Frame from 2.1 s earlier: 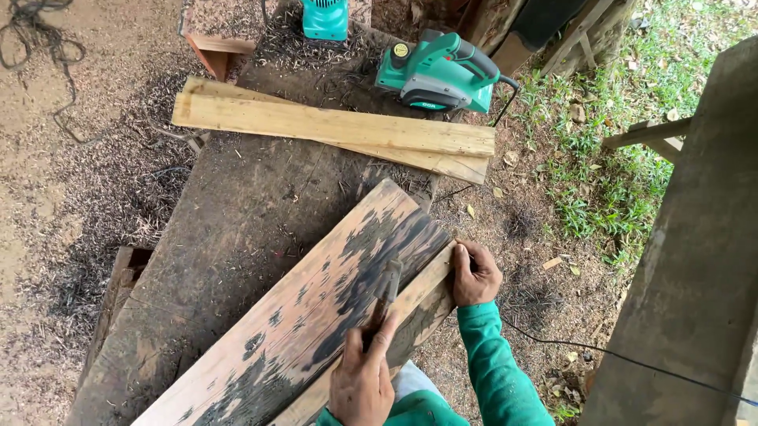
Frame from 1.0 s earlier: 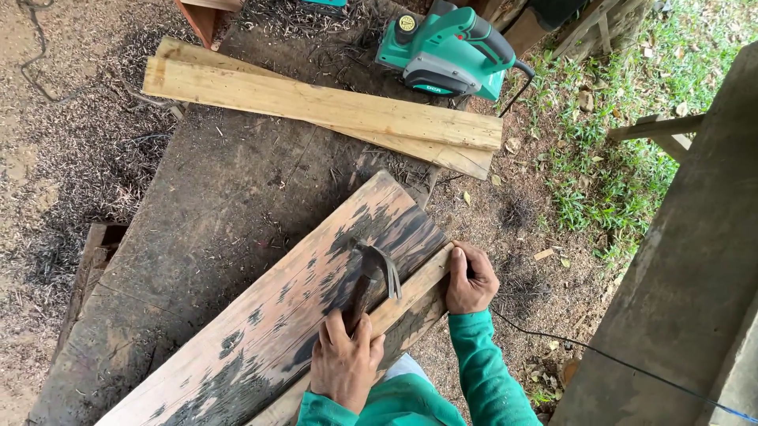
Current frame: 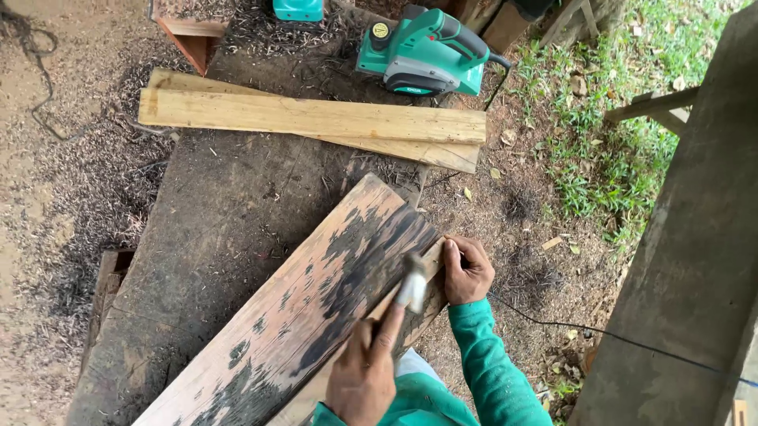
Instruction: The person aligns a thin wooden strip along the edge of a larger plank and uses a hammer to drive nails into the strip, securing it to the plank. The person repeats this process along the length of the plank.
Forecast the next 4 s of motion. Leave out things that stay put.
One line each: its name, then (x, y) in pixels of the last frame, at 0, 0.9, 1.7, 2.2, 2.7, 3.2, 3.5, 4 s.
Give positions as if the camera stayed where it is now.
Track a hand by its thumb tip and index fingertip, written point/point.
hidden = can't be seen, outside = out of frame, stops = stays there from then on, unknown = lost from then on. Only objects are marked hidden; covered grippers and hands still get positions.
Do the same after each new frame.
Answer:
claw hammer: (400, 303) (428, 300) outside outside outside outside outside outside
thin curved wooden strip: (365, 336) (357, 345) outside outside outside outside stops
left hand: (387, 347)/(397, 304) (406, 342)/(421, 302) outside outside outside outside outside outside

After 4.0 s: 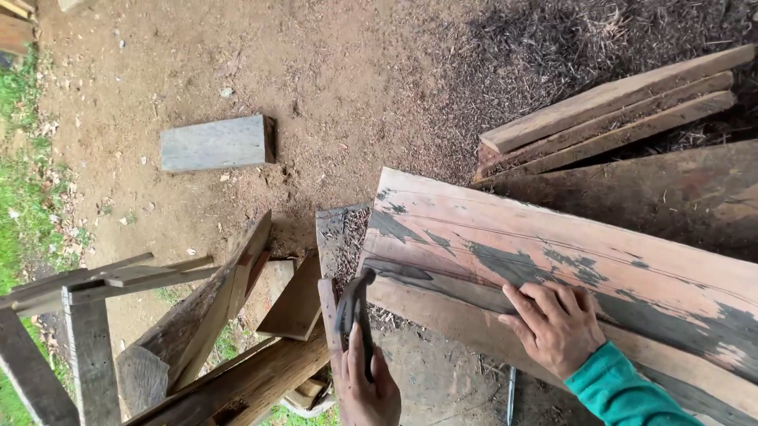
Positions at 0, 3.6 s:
silver pen: (512, 395) (337, 239)
left hand: (376, 344)/(354, 319) (343, 221)/(346, 230)

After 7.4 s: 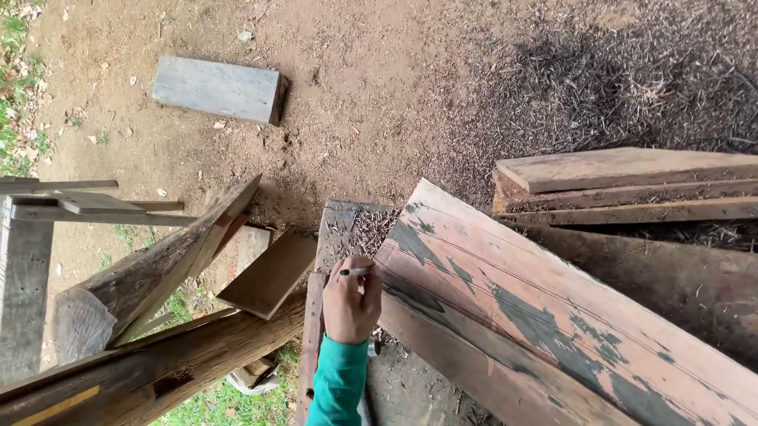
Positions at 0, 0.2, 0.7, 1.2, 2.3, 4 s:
silver pen: (356, 272) (380, 269) (415, 285) (439, 292) (588, 391) outside
left hand: (372, 267)/(370, 266) (386, 269)/(384, 266) (414, 281)/(412, 276) (454, 297)/(448, 300) (604, 392)/(608, 393) outside

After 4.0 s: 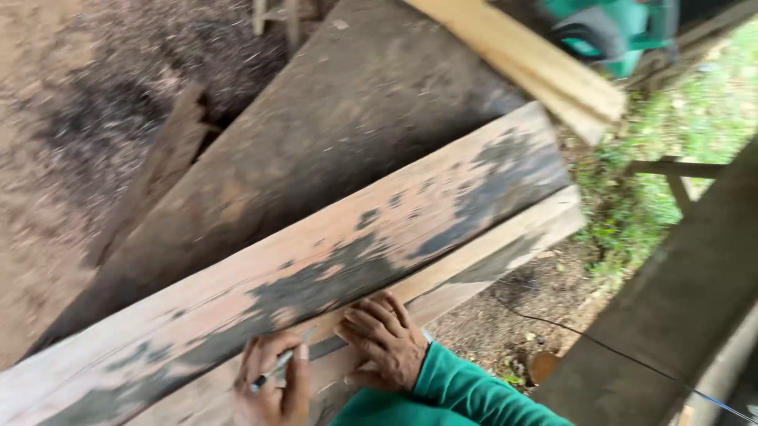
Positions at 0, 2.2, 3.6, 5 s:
thin curved wooden strip: (338, 337) (516, 252) (351, 349) (346, 350)
silver pen: (280, 363) (577, 189) (448, 270) (439, 285)
left hand: (294, 345)/(291, 338) (582, 190)/(581, 177) (456, 271)/(457, 260) (444, 281)/(443, 272)
right hand: (354, 368)/(343, 323) (428, 345)/(417, 320) (426, 340)/(425, 309) (432, 337)/(430, 301)

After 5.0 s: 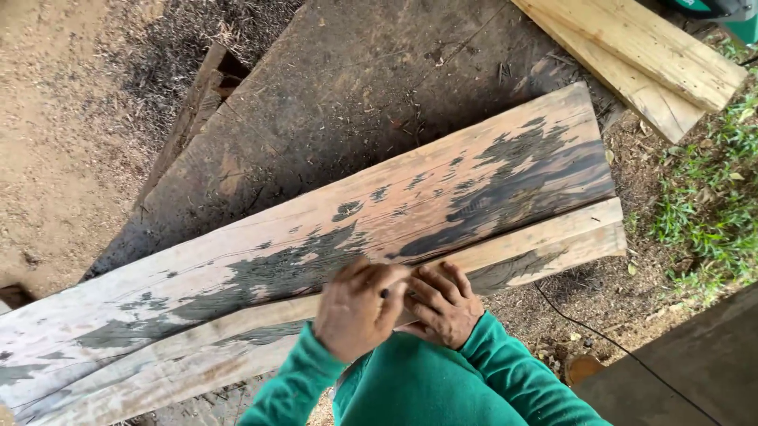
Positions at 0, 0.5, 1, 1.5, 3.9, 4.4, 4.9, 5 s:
thin curved wooden strip: (310, 322) (363, 307) (351, 315) (340, 322) hidden hidden hidden (299, 308)
silver pen: (393, 286) (340, 301) (308, 311) (263, 314) outside outside (23, 405) (72, 417)
left hand: (399, 284)/(402, 274) (342, 299)/(343, 291) (306, 312)/(309, 303) (261, 318)/(265, 311) outside/(5, 412) outside (25, 412)/(25, 403) (84, 404)/(88, 396)

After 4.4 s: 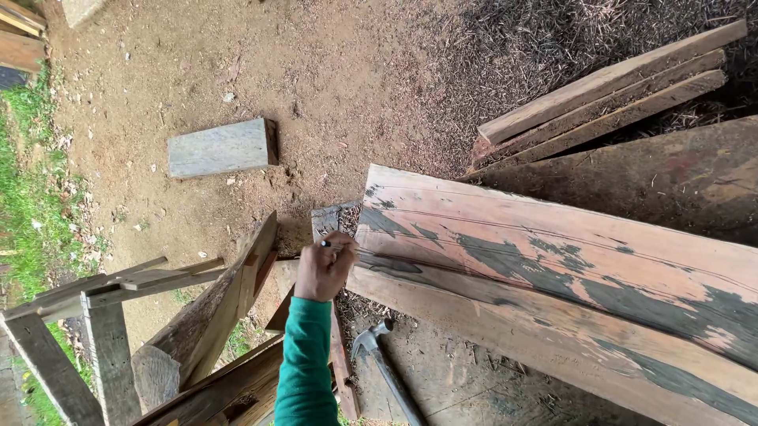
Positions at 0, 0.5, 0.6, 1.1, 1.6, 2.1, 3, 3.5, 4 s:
thin curved wooden strip: hidden hidden (686, 350) outside outside outside outside outside outside
silver pen: (338, 246) (407, 262) (429, 298) outside outside outside outside outside outside
left hand: (345, 245)/(351, 247) (406, 269)/(408, 261) (444, 294)/(446, 288) outside outside outside outside outside outside

